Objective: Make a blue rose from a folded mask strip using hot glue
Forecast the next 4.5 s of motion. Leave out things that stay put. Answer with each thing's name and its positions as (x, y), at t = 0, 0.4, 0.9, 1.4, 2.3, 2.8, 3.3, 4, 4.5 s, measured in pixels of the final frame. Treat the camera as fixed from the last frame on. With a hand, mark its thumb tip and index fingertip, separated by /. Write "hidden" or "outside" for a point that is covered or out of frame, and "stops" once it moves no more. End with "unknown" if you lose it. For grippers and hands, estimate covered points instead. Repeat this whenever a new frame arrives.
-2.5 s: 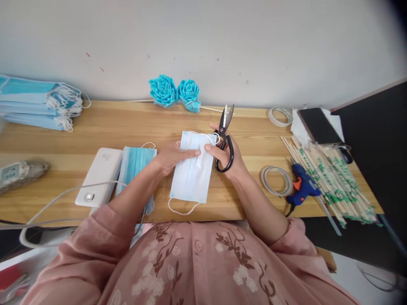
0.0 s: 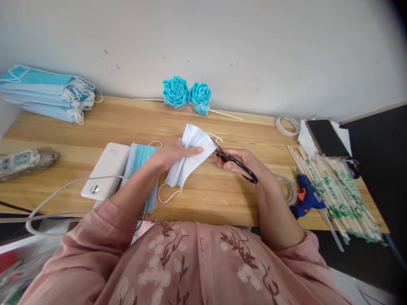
pale blue face mask: (189, 158) (189, 157) (189, 157) (189, 158) (187, 165) stops
black scissors: (233, 160) (231, 159) (231, 159) (231, 158) (230, 161) (230, 162) (229, 162) (225, 162) (224, 159)
right hand: (220, 165)/(218, 165) (219, 165)/(211, 160) (219, 165)/(209, 158) (218, 165)/(210, 157) (218, 167)/(209, 159) (218, 169)/(209, 159) (217, 170)/(209, 159) (218, 175)/(207, 160) (217, 172)/(214, 165)

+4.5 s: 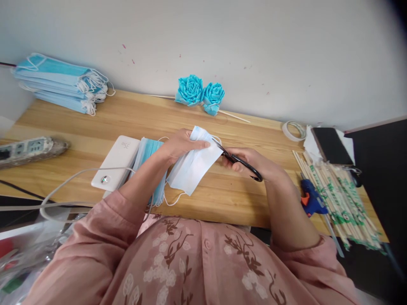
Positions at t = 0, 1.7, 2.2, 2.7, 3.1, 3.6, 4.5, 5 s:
pale blue face mask: (195, 162) (196, 163) (195, 163) (196, 164) (195, 162) (196, 164) (198, 168) (199, 171)
left hand: (211, 145)/(205, 146) (214, 147)/(208, 146) (213, 148)/(208, 147) (214, 147)/(208, 148) (211, 144)/(207, 146) (213, 147)/(209, 148) (217, 153)/(212, 151) (216, 151)/(213, 150)
right hand: (228, 170)/(223, 164) (221, 163)/(224, 166) (221, 164)/(218, 163) (221, 165)/(214, 160) (224, 166)/(222, 164) (229, 170)/(216, 162) (225, 167)/(213, 162) (223, 166)/(220, 166)

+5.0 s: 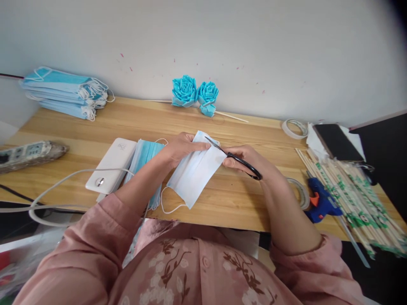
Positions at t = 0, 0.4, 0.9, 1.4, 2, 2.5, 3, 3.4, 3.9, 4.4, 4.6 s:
pale blue face mask: (196, 169) (195, 169) (195, 169) (195, 169) (196, 156) (199, 156) (203, 155) stops
black scissors: (233, 157) (232, 156) (231, 157) (231, 156) (235, 152) (250, 143) (245, 148) (241, 148) stops
left hand: (212, 147)/(210, 148) (212, 148)/(209, 149) (211, 148)/(208, 148) (212, 148)/(209, 148) (211, 137)/(204, 140) unknown
right hand: (219, 162)/(218, 164) (219, 161)/(222, 165) (218, 161)/(225, 167) (217, 163)/(226, 167) (222, 153)/(218, 155) (234, 144)/(230, 148) (227, 148)/(233, 153) (226, 150)/(229, 152) stops

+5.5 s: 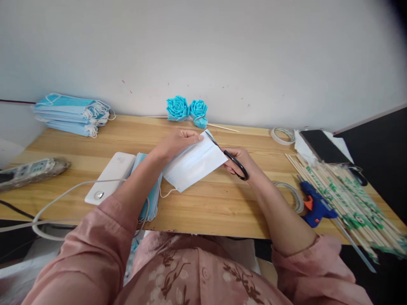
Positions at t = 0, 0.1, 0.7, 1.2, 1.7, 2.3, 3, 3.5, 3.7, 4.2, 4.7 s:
pale blue face mask: (195, 162) (194, 162) (194, 161) (194, 161) (207, 150) (201, 133) (208, 119) (182, 110) (186, 127) (159, 133) (211, 167)
black scissors: (229, 156) (229, 156) (228, 156) (228, 155) (243, 151) (240, 144) (243, 143) (230, 157) (229, 154) (233, 152) (227, 161)
left hand: (205, 138)/(199, 147) (205, 138)/(198, 147) (206, 138)/(198, 147) (206, 138)/(198, 147) (203, 144)/(197, 148) (164, 100)/(186, 107) (219, 159)/(224, 118) (227, 162)/(224, 129) (222, 139)/(221, 125) (186, 156)/(191, 161) (197, 178)/(206, 186)
right hand: (217, 161)/(219, 163) (217, 161)/(216, 161) (221, 161)/(218, 162) (220, 162)/(221, 163) (228, 149)/(234, 155) (231, 138)/(234, 152) (242, 137)/(231, 144) (218, 160)/(213, 147) (217, 157)/(212, 146) (218, 160)/(213, 147) (213, 170)/(211, 157)

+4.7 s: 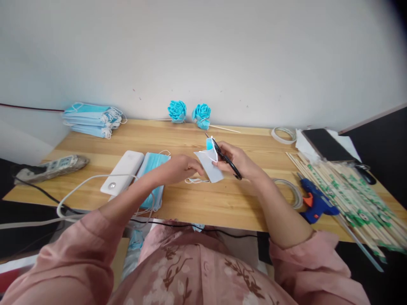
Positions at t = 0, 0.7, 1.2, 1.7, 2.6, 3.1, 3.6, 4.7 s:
pale blue face mask: (209, 163) (201, 157) (205, 163) (205, 164) (206, 175) (206, 176) (205, 176) (214, 180)
black scissors: (223, 157) (221, 154) (217, 160) (217, 163) (214, 171) (216, 172) (215, 173) (214, 181)
smaller blue rose: (202, 114) (202, 114) (202, 114) (202, 114) (202, 114) (202, 114) (203, 113) (219, 121)
left hand: (196, 172)/(204, 180) (205, 155)/(206, 155) (161, 125)/(165, 121) (166, 121)/(166, 119) (203, 145)/(208, 147) (218, 135)/(222, 136) (219, 134)/(219, 134) unknown
right hand: (210, 164)/(209, 154) (206, 164)/(203, 151) (207, 167)/(201, 153) (206, 167)/(200, 156) (207, 176)/(198, 166) (209, 176)/(198, 168) (210, 176)/(198, 169) (231, 152)/(226, 147)

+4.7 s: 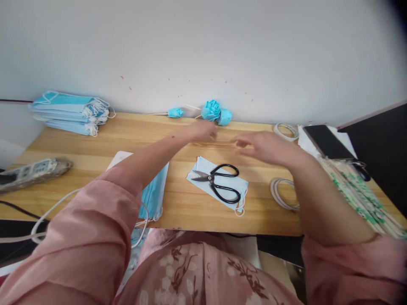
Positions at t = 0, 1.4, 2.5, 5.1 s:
larger blue rose: (211, 111) (198, 101) (158, 34) (186, 105)
smaller blue rose: (224, 117) (217, 102) (179, 9) hidden
right hand: (236, 152)/(229, 146) (207, 119)/(213, 116) (218, 119)/(219, 112) unknown

